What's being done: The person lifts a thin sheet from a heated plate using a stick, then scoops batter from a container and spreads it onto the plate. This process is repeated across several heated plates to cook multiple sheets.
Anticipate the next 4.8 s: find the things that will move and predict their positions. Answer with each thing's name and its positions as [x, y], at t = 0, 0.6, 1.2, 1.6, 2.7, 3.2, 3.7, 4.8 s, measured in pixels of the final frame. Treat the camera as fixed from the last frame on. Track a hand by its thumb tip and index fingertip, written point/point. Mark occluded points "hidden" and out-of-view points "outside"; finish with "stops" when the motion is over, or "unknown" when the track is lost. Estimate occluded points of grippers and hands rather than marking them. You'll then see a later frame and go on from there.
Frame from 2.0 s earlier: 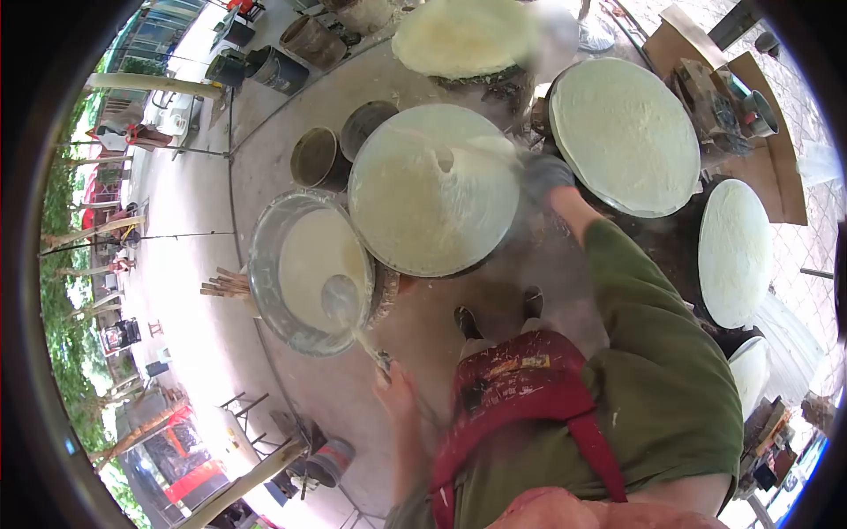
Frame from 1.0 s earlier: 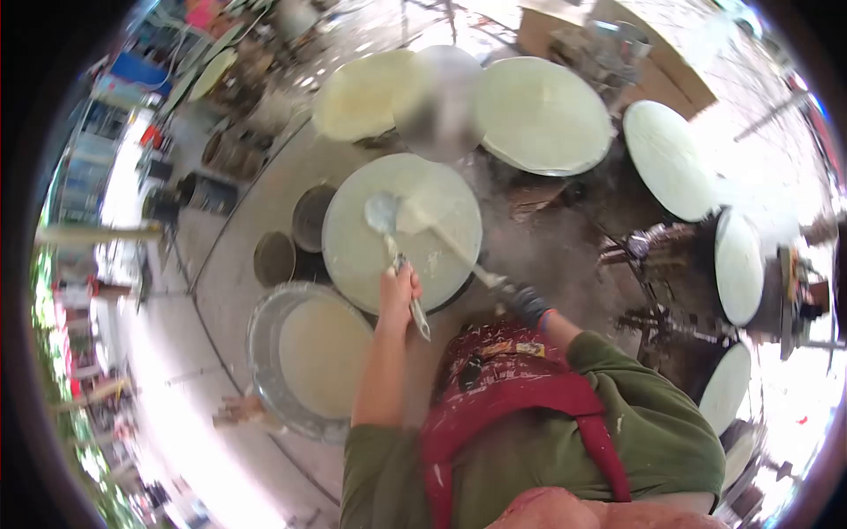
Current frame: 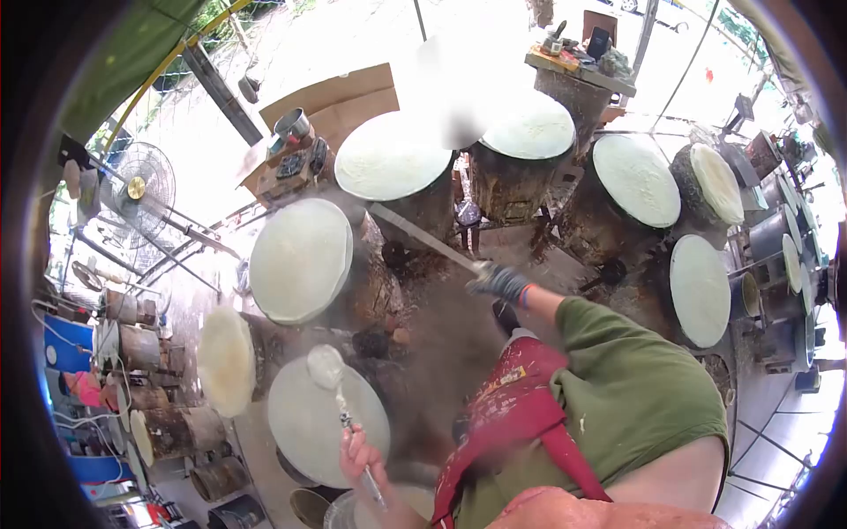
metal ladle: [341, 403] [374, 212] [324, 295] [299, 424] [305, 475] [313, 480] [332, 499] [380, 518]
long flat spreading stick: [426, 239] [447, 103] [445, 39] [246, 184] [238, 255] [159, 331] [178, 340] [348, 438]
thin round cooked sheet: [527, 126] [527, 126] [542, 76] [296, 116] [205, 365] [205, 365] hidden hidden
thin round cooked sheet: [300, 259] [300, 259] [300, 259] [300, 259] [295, 248] [208, 253] [204, 369] [226, 362]
left hand: [340, 436]/[351, 429] [383, 247]/[399, 232] [340, 324]/[350, 308] [325, 444]/[330, 432] [327, 487]/[326, 476] [335, 488]/[332, 477] [359, 501]/[348, 488] [404, 524]/[408, 524]
right hand: [471, 283]/[476, 276] [472, 120]/[479, 110] [501, 52]/[494, 41] [290, 154]/[282, 155] [252, 251]/[241, 244] [164, 295]/[156, 299] [181, 322]/[180, 318] [396, 434]/[387, 424]

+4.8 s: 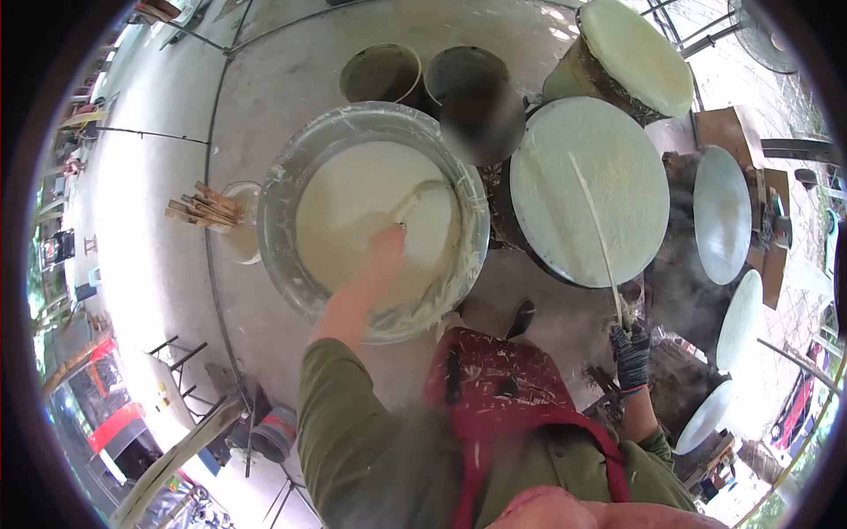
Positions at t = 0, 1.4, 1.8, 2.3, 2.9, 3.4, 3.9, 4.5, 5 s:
metal ladle: [413, 201] [200, 359] [676, 194] [790, 249] [771, 215] [835, 214] [791, 207] [768, 207] [774, 210]
long flat spreading stick: [600, 238] [585, 297] [673, 284] [762, 279] [768, 243] [764, 238] [750, 235] [748, 212] [749, 212]
left hand: [403, 239]/[398, 240] [245, 392]/[275, 386] [650, 264]/[640, 271] [787, 259]/[778, 266] [763, 220]/[765, 212] [828, 231]/[824, 230] [784, 234]/[779, 234] [764, 235]/[759, 240] [771, 247]/[765, 248]
right hand: [615, 328]/[620, 312] [587, 372]/[590, 356] [656, 354]/[659, 341] [742, 323]/[741, 317] [752, 279]/[754, 278] [747, 269]/[749, 267] [740, 251]/[736, 251] [748, 255]/[744, 253] [748, 250]/[745, 247]

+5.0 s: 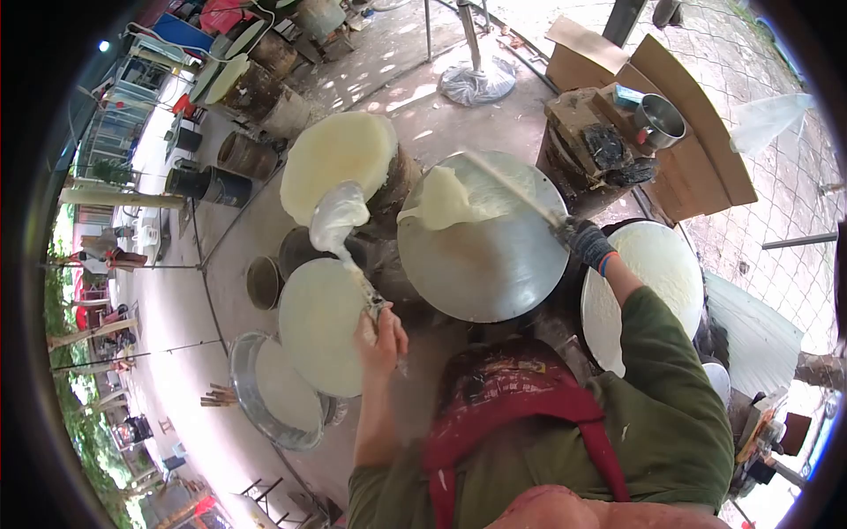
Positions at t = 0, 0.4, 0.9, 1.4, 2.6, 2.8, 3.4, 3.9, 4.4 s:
metal ladle: [355, 268] [359, 286] [380, 279] [411, 305] [390, 319] [430, 315] [474, 286] [484, 264] [492, 221]
long flat spreading stick: [516, 192] [480, 202] [475, 240] [479, 255] [456, 289] [507, 265] [532, 292] [535, 209] [556, 241]
left hand: [384, 309]/[392, 308] [382, 330]/[384, 336] [393, 307]/[389, 312] [420, 346]/[412, 350] [393, 363]/[396, 367] [434, 362]/[437, 364] [476, 336]/[478, 340] [486, 312]/[488, 315] [500, 237]/[501, 247]
right hand: [551, 237]/[548, 234] [534, 231]/[531, 227] [530, 243]/[529, 239] [545, 260]/[546, 259] [482, 346]/[485, 341] [516, 329]/[520, 324] [552, 328]/[560, 326] [540, 236]/[552, 226] [577, 295]/[570, 299]

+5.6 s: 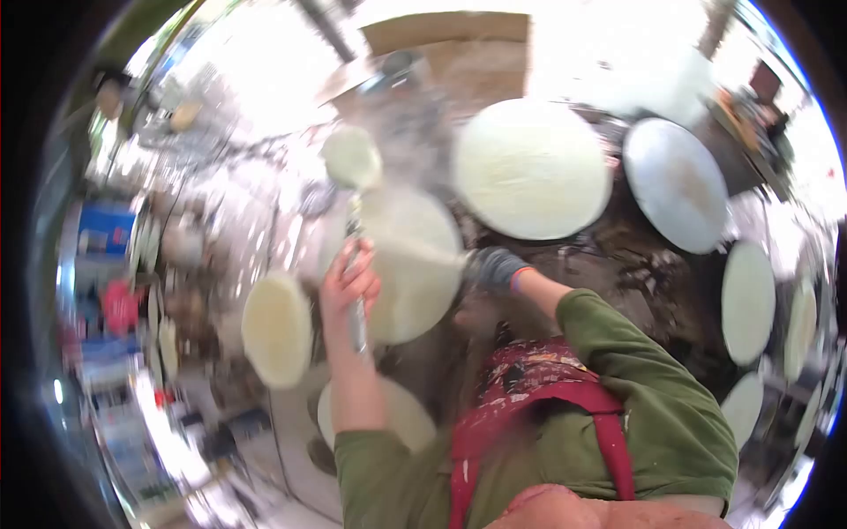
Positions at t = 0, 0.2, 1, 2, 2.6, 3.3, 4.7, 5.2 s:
metal ladle: [355, 218] [553, 148] [706, 148] [653, 139] [640, 177] [647, 161] [637, 195] [688, 219]
long flat spreading stick: [417, 251] [556, 206] [719, 192] [707, 184] [707, 183] [689, 194] [656, 206] [707, 217]
left hand: [342, 246]/[360, 243] [516, 180]/[544, 189] [710, 170]/[702, 155] [659, 176]/[655, 181] [648, 209]/[643, 214] [653, 188]/[644, 190] [641, 235]/[639, 236] [693, 257]/[690, 262]
right hand: [468, 277]/[475, 275] [601, 261]/[593, 264] [718, 233]/[710, 237] [718, 217]/[713, 214] [726, 207]/[721, 205] [726, 215]/[720, 210] [675, 257]/[673, 263] [715, 264]/[714, 266]

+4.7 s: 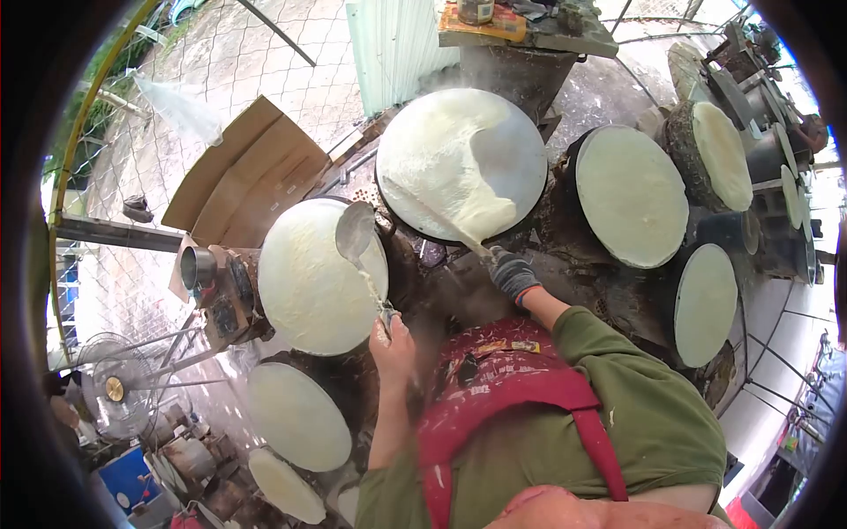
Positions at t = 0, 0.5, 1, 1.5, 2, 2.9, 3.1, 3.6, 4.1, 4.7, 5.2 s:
metal ladle: [369, 282] [430, 265] [441, 248] [455, 237] [474, 134] [416, 157] [436, 177] [515, 279] [530, 266] [607, 377] outside
long flat spreading stick: [439, 217] [506, 173] [498, 125] [542, 154] [547, 170] [470, 203] [501, 223] [598, 241] [756, 93] [764, 169] [613, 305]
thin round cooked sheet: [631, 196] [631, 196] [631, 196] [631, 196] [631, 196] [631, 196] [631, 196] [629, 193] [705, 108] [713, 149] [723, 157]
left hand: [397, 318]/[401, 316] [464, 298]/[469, 299] [476, 282]/[480, 284] [488, 270]/[493, 274] [481, 148]/[484, 158] [389, 180]/[408, 180] [404, 203]/[426, 203] [497, 316]/[520, 308] [514, 306]/[541, 302] [605, 417]/[618, 406] outside
right hand: [494, 249]/[500, 251] [551, 211]/[554, 211] [541, 157]/[546, 155] [558, 191]/[557, 200] [565, 205]/[562, 208] [519, 226]/[519, 232] [553, 254]/[556, 248] [653, 240]/[647, 228] [764, 118]/[769, 114] [745, 189]/[750, 195] [638, 341]/[636, 330]

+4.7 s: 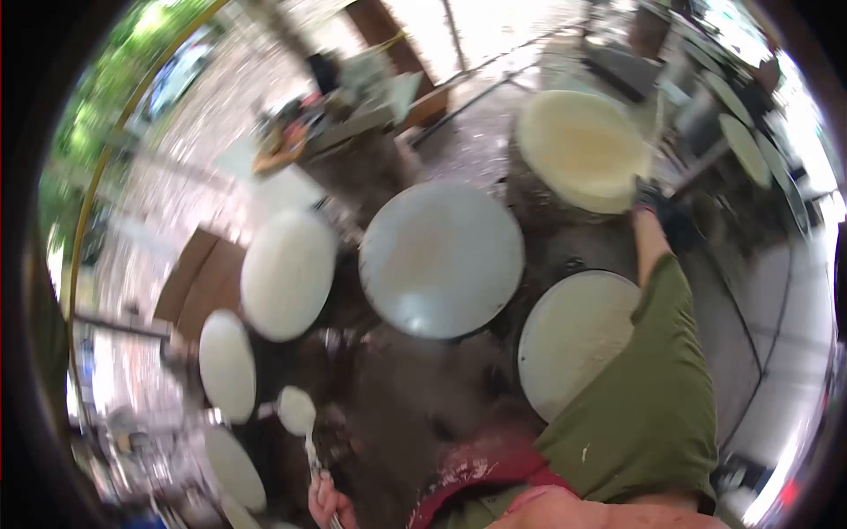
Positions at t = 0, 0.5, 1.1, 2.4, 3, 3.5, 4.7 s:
metal ladle: [310, 450] outside outside outside [377, 503] [471, 259] [329, 250]
long flat spreading stick: [656, 132] [367, 388] outside outside [501, 398] [507, 266] [486, 242]
left hand: [312, 482]/[318, 477] outside outside outside [369, 519]/[385, 527] [475, 268]/[480, 281] [329, 286]/[331, 288]
right hand: [636, 174]/[651, 178] [427, 420]/[420, 409] outside outside [531, 449]/[529, 439] [513, 330]/[526, 316] [497, 284]/[498, 281]

